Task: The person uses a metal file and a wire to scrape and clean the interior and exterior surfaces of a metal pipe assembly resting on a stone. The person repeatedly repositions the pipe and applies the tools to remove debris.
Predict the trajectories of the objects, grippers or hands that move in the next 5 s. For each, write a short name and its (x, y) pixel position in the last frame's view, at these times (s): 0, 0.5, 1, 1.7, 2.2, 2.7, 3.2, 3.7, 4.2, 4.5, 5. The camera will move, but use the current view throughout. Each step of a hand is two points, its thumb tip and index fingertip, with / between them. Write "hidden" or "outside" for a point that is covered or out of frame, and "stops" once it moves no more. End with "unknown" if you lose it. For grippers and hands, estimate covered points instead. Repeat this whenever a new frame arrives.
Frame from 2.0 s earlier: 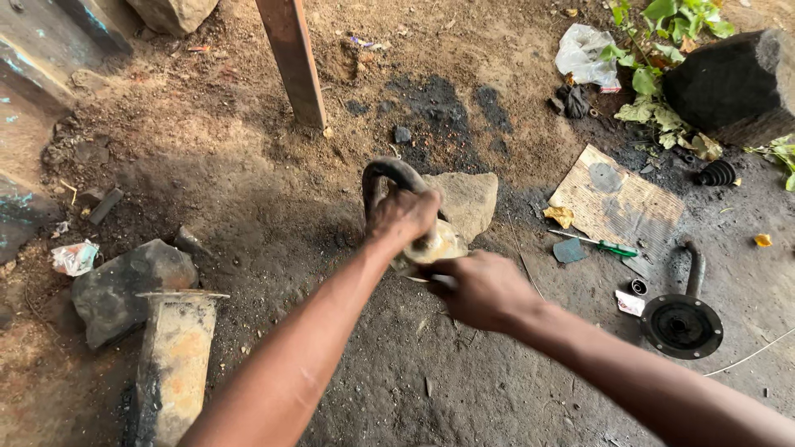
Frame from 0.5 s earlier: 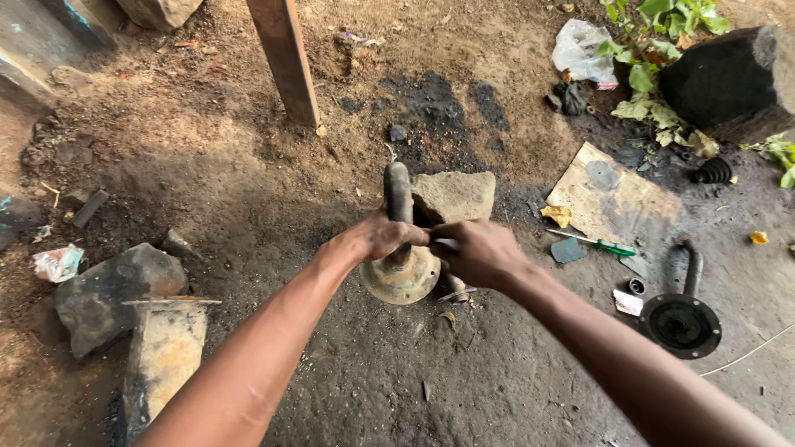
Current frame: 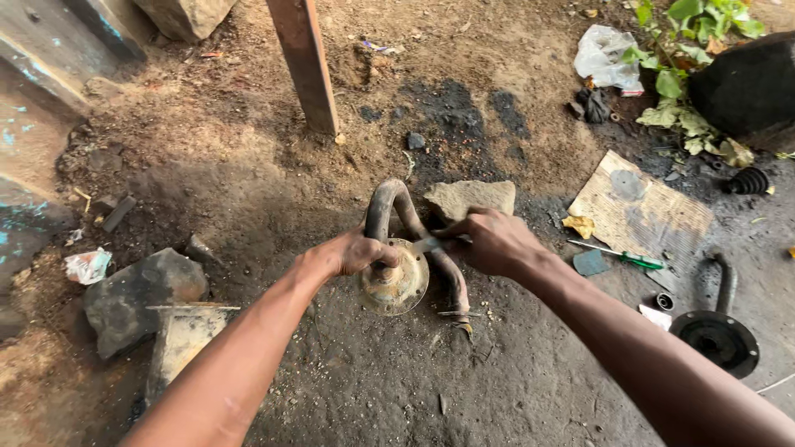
curved metal pipe with round flange: (390, 264) (377, 265) (380, 261) (374, 264) (393, 261) (398, 266) (406, 262) (416, 260) (426, 261) (430, 253) (425, 261)
flat metal file: (430, 243) (419, 248) (402, 237) (407, 225) (449, 245) (437, 264) (454, 263) (471, 261) (434, 291) (412, 278) (425, 291)
left hand: (388, 262)/(382, 256) (388, 256)/(379, 255) (384, 255)/(374, 259) (379, 266)/(371, 208) (410, 252)/(414, 252) (420, 248)/(408, 232) (422, 248)/(412, 236) (437, 243)/(420, 253) (452, 239)/(429, 259) (457, 235)/(439, 255) (455, 233)/(436, 253)
right hand: (447, 246)/(436, 236) (419, 253)/(423, 245) (423, 245)/(410, 239) (419, 219)/(411, 224) (460, 253)/(450, 244) (432, 264)/(428, 250) (435, 237)/(419, 245) (481, 267)/(470, 253) (445, 307)/(439, 289) (422, 285)/(419, 278) (441, 298)/(432, 292)

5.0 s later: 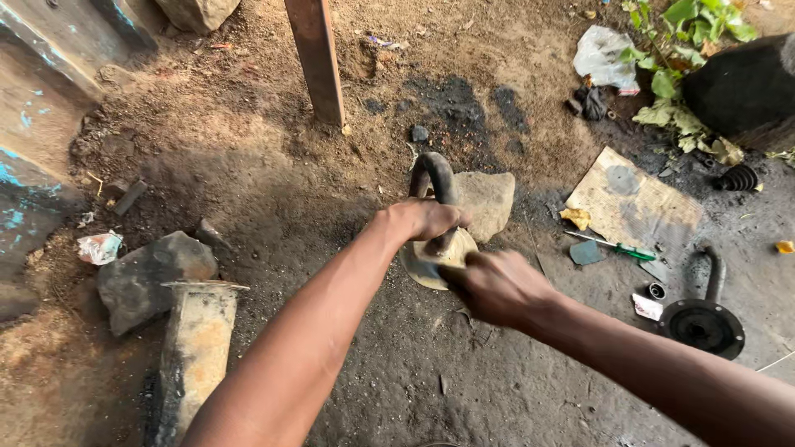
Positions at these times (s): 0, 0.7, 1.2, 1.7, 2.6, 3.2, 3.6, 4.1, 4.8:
flat metal file: (437, 271) (438, 275) (511, 253) (487, 283) (529, 234) (518, 246) (517, 242) (471, 272) (497, 246)
right hand: (453, 276)/(444, 272) (453, 293)/(444, 271) (526, 267)/(499, 253) (500, 281)/(472, 274) (537, 238)/(516, 221) (517, 257)/(505, 249) (513, 246)/(503, 236) (466, 282)/(458, 265) (493, 252)/(484, 242)

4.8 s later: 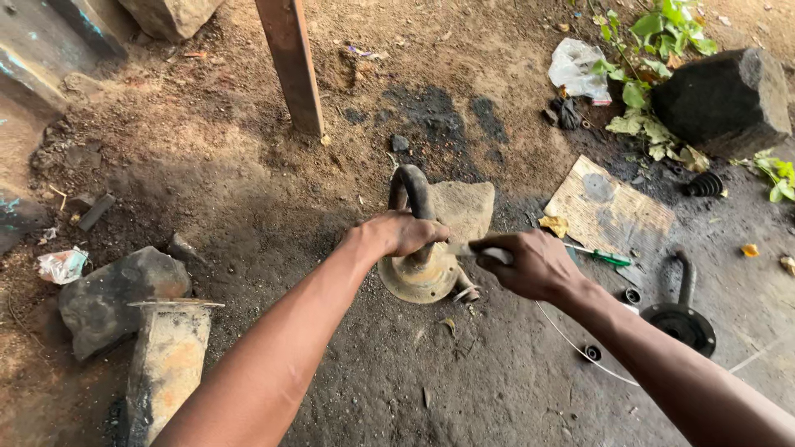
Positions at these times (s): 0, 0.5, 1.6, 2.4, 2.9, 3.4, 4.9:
curved metal pipe with round flange: (420, 256) (414, 253) (462, 156) (451, 192) (458, 161) (463, 155) (462, 237)
flat metal file: (479, 252) (442, 220) (568, 267) (568, 270) (560, 276) (555, 277) (560, 281)
left hand: (445, 235)/(426, 251) (435, 235)/(417, 247) (458, 130)/(455, 135) (420, 167)/(413, 154) (427, 150)/(422, 149) (429, 156)/(421, 154) (455, 248)/(442, 204)
right hand: (476, 258)/(467, 248) (441, 224)/(434, 225) (575, 274)/(562, 261) (575, 279)/(566, 264) (562, 284)/(555, 269) (557, 286)/(550, 273) (559, 292)/(562, 271)

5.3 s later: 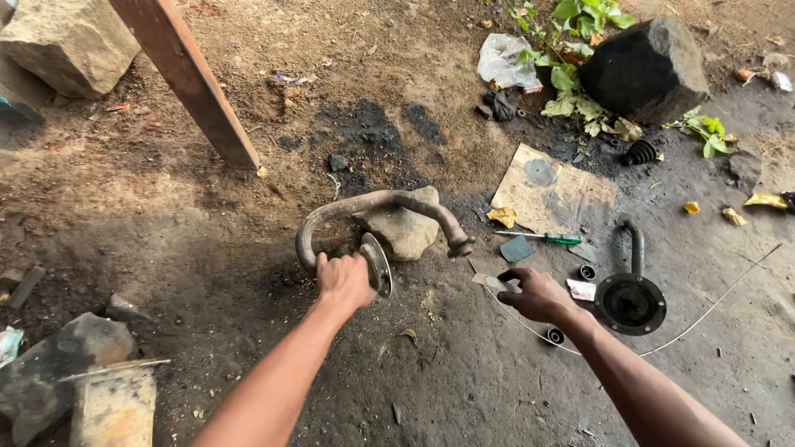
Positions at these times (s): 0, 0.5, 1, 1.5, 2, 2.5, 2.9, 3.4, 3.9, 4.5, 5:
curved metal pipe with round flange: (373, 252) (387, 244) (386, 258) (397, 273) (369, 264) (348, 285) (344, 284) (344, 281) (346, 278) (348, 269) (348, 268)
flat metal file: (496, 284) (470, 274) (461, 277) (476, 275) (470, 280) (395, 315) (382, 319) (362, 310) (376, 295) (360, 303) (348, 292)
left hand: (356, 285)/(348, 261) (389, 278)/(384, 270) (378, 301)/(370, 283) (417, 238)/(433, 229) (338, 275)/(347, 268) (276, 264)/(329, 236) (301, 247)/(309, 204) (312, 239)/(301, 200) (324, 232)/(318, 208) (331, 234)/(317, 193) (319, 231)/(317, 216)
right hand: (498, 296)/(500, 276) (474, 289)/(473, 269) (466, 291)/(465, 271) (478, 288)/(479, 269) (471, 297)/(465, 273) (408, 325)/(400, 317) (384, 330)/(380, 317) (376, 322)/(370, 318) (391, 301)/(378, 293) (378, 309)/(357, 284) (361, 299)/(346, 283)

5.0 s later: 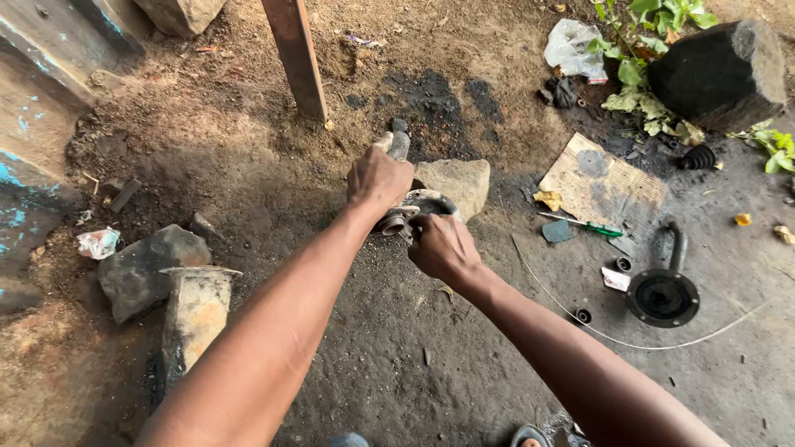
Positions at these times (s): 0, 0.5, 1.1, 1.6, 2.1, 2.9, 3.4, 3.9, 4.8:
flat metal file: (411, 230) (405, 231) (424, 191) (430, 193) (429, 193) (450, 209) (464, 220) (463, 211) (458, 213)
left hand: (393, 171)/(389, 158) (384, 173)/(376, 150) (389, 155)/(365, 139) (385, 170)/(370, 143) (379, 173)/(364, 141) (389, 152)/(363, 142) (391, 150)/(368, 145) (391, 150)/(367, 142) (387, 165)/(368, 147)
right hand: (423, 237)/(409, 222) (419, 247)/(401, 232) (433, 203)/(430, 206) (441, 204)/(435, 201) (426, 212)/(435, 189) (432, 215)/(433, 210) (474, 231)/(469, 219) (477, 220)/(471, 212) (461, 212)/(458, 204)

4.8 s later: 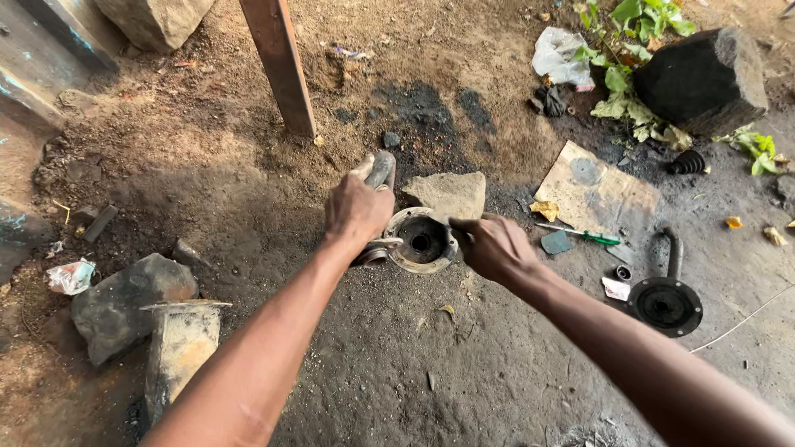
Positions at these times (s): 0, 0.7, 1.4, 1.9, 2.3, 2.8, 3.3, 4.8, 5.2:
flat metal file: (456, 231) (465, 227) (464, 242) (450, 253) (465, 263) (461, 240) (468, 235) (438, 236) (435, 234)
left hand: (383, 185)/(363, 166) (375, 185)/(359, 165) (370, 192)/(369, 195) (382, 173)/(361, 174) (384, 184)/(366, 177) (385, 205)/(382, 202) (387, 203)/(373, 169) (385, 210)/(384, 213) (388, 207)/(382, 195)
right hand: (460, 231)/(455, 222) (472, 231)/(465, 225) (477, 259)/(468, 250) (465, 260)/(470, 275) (483, 266)/(482, 277) (484, 253)/(490, 271) (489, 240)/(502, 248) (449, 242)/(447, 246) (438, 240)/(437, 241)

